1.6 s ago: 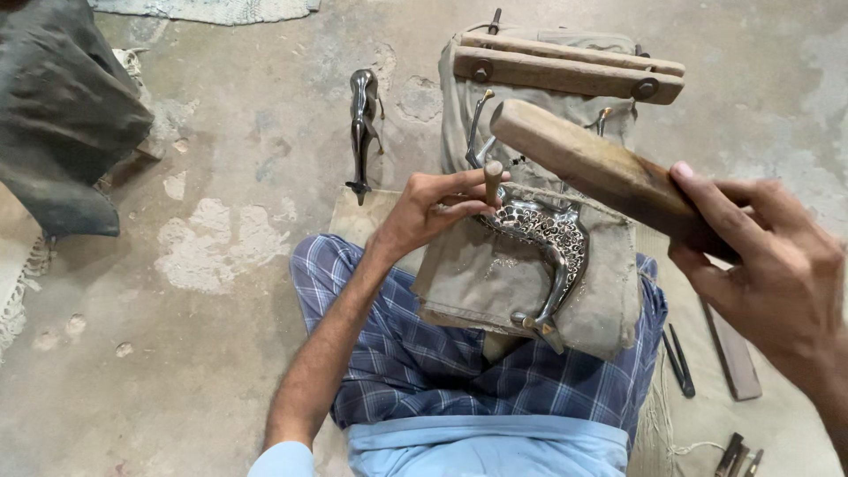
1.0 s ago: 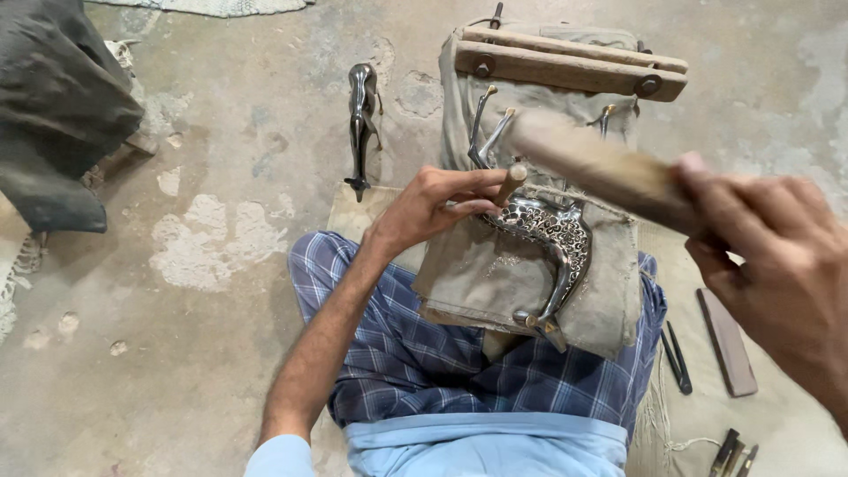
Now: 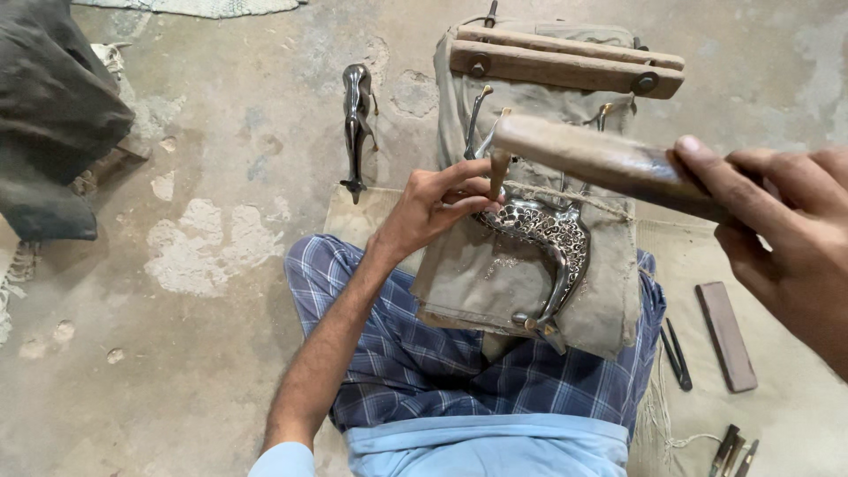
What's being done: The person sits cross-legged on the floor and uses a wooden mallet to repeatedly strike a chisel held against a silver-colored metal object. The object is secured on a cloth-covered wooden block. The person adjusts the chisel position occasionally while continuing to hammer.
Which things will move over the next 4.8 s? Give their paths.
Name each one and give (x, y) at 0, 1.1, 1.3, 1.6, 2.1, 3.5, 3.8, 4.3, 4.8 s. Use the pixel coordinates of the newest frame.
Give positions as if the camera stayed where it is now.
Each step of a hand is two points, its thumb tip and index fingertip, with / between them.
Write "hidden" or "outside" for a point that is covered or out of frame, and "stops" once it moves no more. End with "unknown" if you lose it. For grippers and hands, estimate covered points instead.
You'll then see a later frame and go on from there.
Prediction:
flat wooden mallet stick: (623, 167) (635, 169) (634, 173) (654, 154) (621, 192) (624, 297) (781, 289) (736, 246) (693, 291)
small wooden-handled chisel: (498, 174) (503, 176) (504, 176) (507, 181) (505, 186) (487, 163) (563, 187) (582, 223) (586, 232)
engraved metal deer figurine: (545, 228) (545, 228) (545, 228) (545, 228) (545, 228) (596, 213) (619, 203) stops
left hand: (486, 202)/(498, 163) (487, 200)/(498, 163) (486, 200)/(499, 165) (488, 206)/(500, 168) (487, 208)/(498, 173) (492, 206)/(488, 137) (541, 215)/(566, 170) (549, 235)/(587, 214) (541, 224)/(592, 213)
right hand: (729, 223)/(694, 139) (719, 231)/(698, 146) (724, 230)/(699, 152) (714, 242)/(719, 139) (716, 263)/(696, 178) (644, 325)/(629, 279) (685, 324)/(719, 297) (677, 310)/(712, 292) (685, 302)/(720, 295)

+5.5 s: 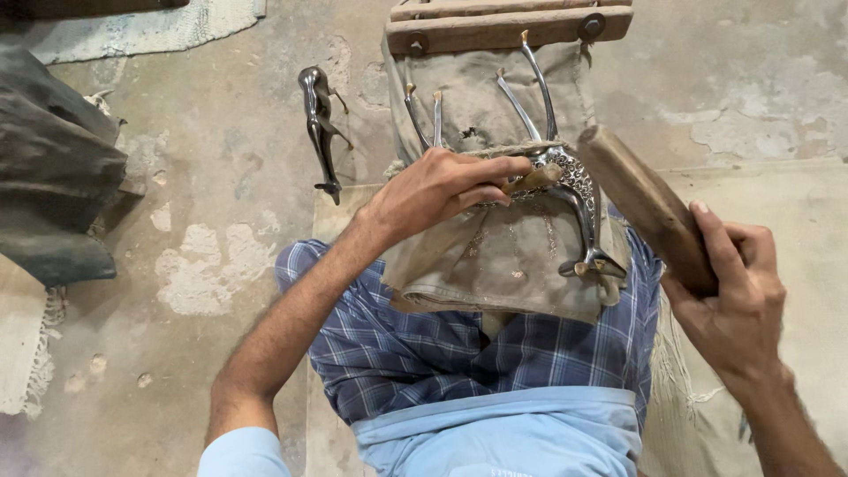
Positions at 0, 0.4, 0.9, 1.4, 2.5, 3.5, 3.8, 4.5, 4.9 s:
flat wooden mallet stick: (653, 213) (634, 217) (642, 219) (688, 224) (687, 250) (723, 245) (708, 254) (662, 240) (642, 225)
small wooden-handled chisel: (530, 182) (522, 187) (533, 183) (540, 185) (540, 200) (543, 198) (541, 207) (536, 196) (536, 193)
left hand: (504, 205)/(530, 166) (502, 206)/(528, 170) (502, 204)/(531, 170) (504, 204)/(535, 173) (497, 209)/(535, 184) (506, 210)/(538, 184) (501, 206)/(540, 190) (507, 210)/(540, 183) (503, 207)/(532, 179)
right hand: (674, 268)/(701, 202) (696, 257)/(716, 211) (684, 265)/(710, 216) (667, 268)/(724, 217) (667, 279)/(716, 239) (615, 294)/(628, 291) (651, 273)/(682, 252) (667, 285)/(695, 255) (676, 279)/(705, 234)

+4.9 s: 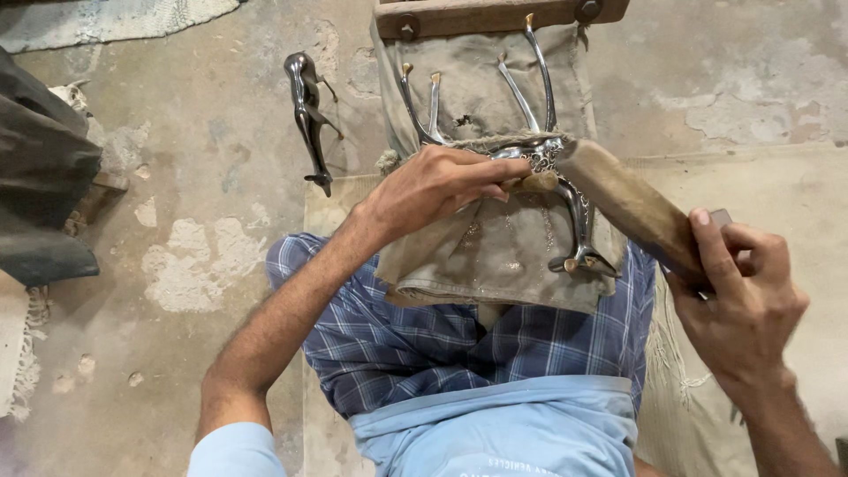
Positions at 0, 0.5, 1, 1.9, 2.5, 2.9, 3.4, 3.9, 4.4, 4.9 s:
flat wooden mallet stick: (640, 215) (633, 227) (652, 218) (663, 221) (646, 228) (697, 246) (762, 271) (680, 215) (693, 273) (673, 197)
small wooden-handled chisel: (533, 184) (531, 189) (540, 183) (551, 180) (549, 187) (550, 191) (530, 171) (535, 191) (541, 201) (532, 181)
left hand: (499, 199)/(528, 169) (500, 201)/(531, 175) (499, 195)/(534, 170) (503, 192)/(542, 169) (507, 198)/(546, 174) (502, 193)/(543, 179) (502, 196)/(524, 154) (500, 203)/(530, 176) (498, 201)/(536, 184) (504, 199)/(527, 169)
right hand: (674, 268)/(704, 223) (682, 265)/(719, 227) (683, 267)/(716, 218) (679, 274)/(728, 226) (669, 274)/(711, 224) (665, 284)/(701, 236) (662, 297)/(694, 273) (655, 272)/(696, 235) (692, 249)/(704, 227) (696, 260)/(722, 208)

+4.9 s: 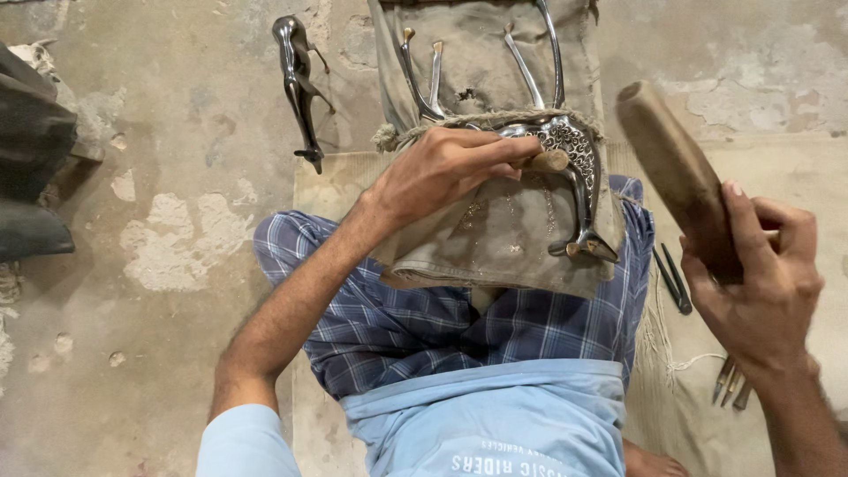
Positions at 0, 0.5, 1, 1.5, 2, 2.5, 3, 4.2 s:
flat wooden mallet stick: (682, 183) (729, 220) (648, 206) (667, 194) (684, 204) (753, 221) (729, 238) (727, 121)
small wooden-handled chisel: (543, 162) (542, 166) (542, 166) (551, 161) (559, 162) (560, 167) (557, 173) (523, 131)
left hand: (512, 179)/(538, 149) (510, 175)/(538, 151) (509, 171)/(541, 152) (513, 172)/(546, 145) (516, 175)/(550, 147) (514, 177)/(550, 150) (513, 178)/(549, 155) (505, 160)/(514, 116)
right hand: (700, 247)/(734, 195) (722, 238)/(765, 218) (717, 245)/(749, 214) (727, 245)/(751, 204) (714, 253)/(755, 208) (706, 256)/(775, 205) (696, 263)/(724, 211) (751, 197)/(797, 119)

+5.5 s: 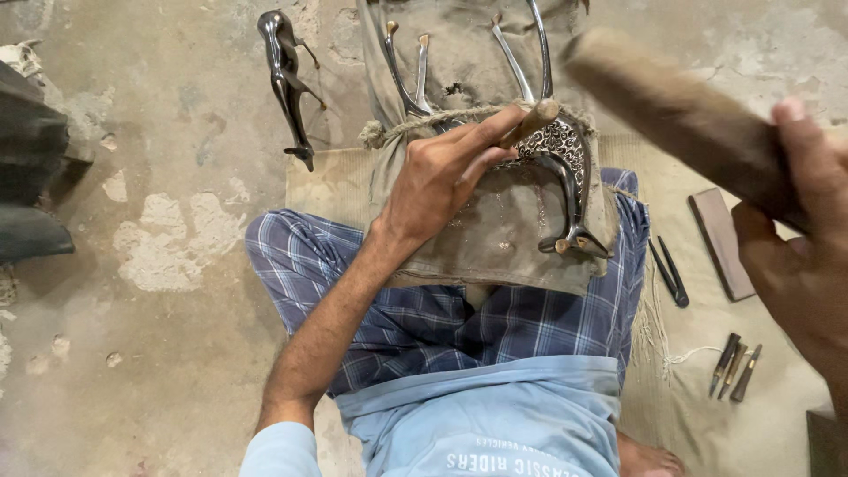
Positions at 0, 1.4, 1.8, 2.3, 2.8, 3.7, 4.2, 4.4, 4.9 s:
flat wooden mallet stick: (696, 130) (655, 150) (696, 180) (707, 152) (668, 96) outside outside outside (716, 9)
small wooden-handled chisel: (530, 123) (541, 146) (568, 149) (509, 104) (490, 100) (491, 93) (496, 89) stops
left hand: (507, 158)/(518, 108) (508, 168)/(527, 128) (521, 167)/(559, 134) (512, 146)/(504, 89) (507, 137)/(485, 80) (502, 134)/(485, 78) stops
right hand: (755, 192)/(784, 126) (741, 210)/(764, 148) (738, 221)/(800, 175) (710, 218)/(749, 133) (742, 156)/(757, 65) (800, 65)/outside (794, 47)/outside (797, 50)/outside (771, 61)/outside

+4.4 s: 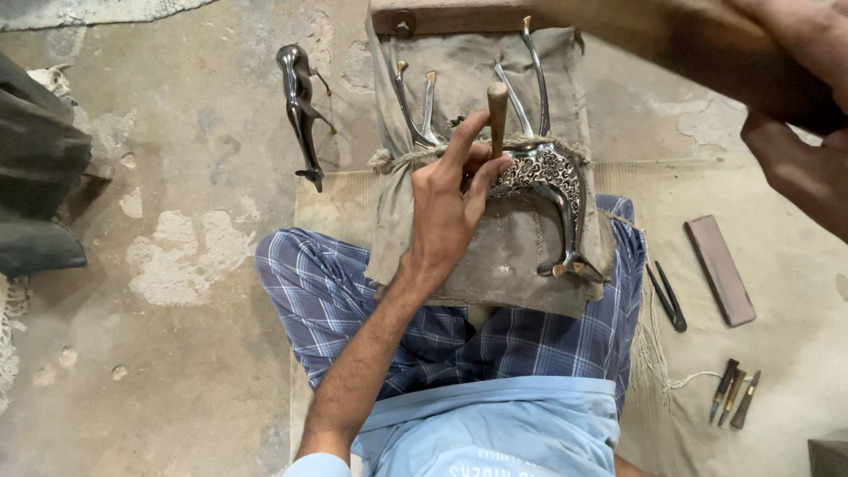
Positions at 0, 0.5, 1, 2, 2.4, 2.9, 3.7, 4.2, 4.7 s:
flat wooden mallet stick: (689, 46) (689, 60) (641, 94) (666, 83) (652, 105) (661, 143) (628, 135) (621, 49) (630, 34)
small wooden-handled chisel: (497, 122) (502, 120) (510, 129) (508, 137) (508, 137) (529, 144) (476, 118) stops
left hand: (504, 162)/(489, 110) (506, 163)/(491, 108) (511, 164)/(500, 112) (507, 169)/(500, 120) (512, 171)/(503, 119) (509, 182)/(522, 130) (481, 157)/(468, 105) stops
right hand: (765, 95)/(716, 12) (741, 104)/(720, 27) (749, 132)/(716, 26) (781, 132)/(761, 41) (755, 140)/(744, 50) (737, 192)/(729, 108) (690, 168)/(669, 108) (704, 102)/(667, 11) (712, 101)/outside

